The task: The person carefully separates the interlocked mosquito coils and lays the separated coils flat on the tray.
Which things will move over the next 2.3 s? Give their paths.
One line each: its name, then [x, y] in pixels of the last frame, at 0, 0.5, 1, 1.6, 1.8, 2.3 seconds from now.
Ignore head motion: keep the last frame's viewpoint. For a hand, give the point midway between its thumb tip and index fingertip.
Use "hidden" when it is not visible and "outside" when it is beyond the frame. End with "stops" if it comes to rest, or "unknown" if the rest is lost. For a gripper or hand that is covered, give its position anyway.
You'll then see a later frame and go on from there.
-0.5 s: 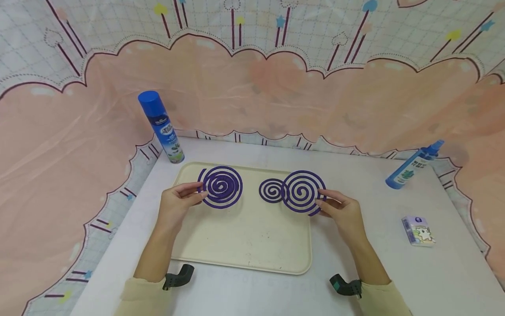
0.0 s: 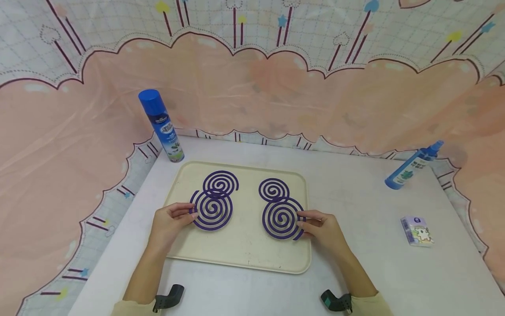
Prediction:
purple spiral mosquito coil: [212, 210] [210, 220] [211, 223] stops
purple spiral mosquito coil: [283, 218] [273, 226] [269, 227] stops
left hand: [190, 209] [189, 221] [190, 227] stops
right hand: [293, 219] [282, 227] [279, 228] stops

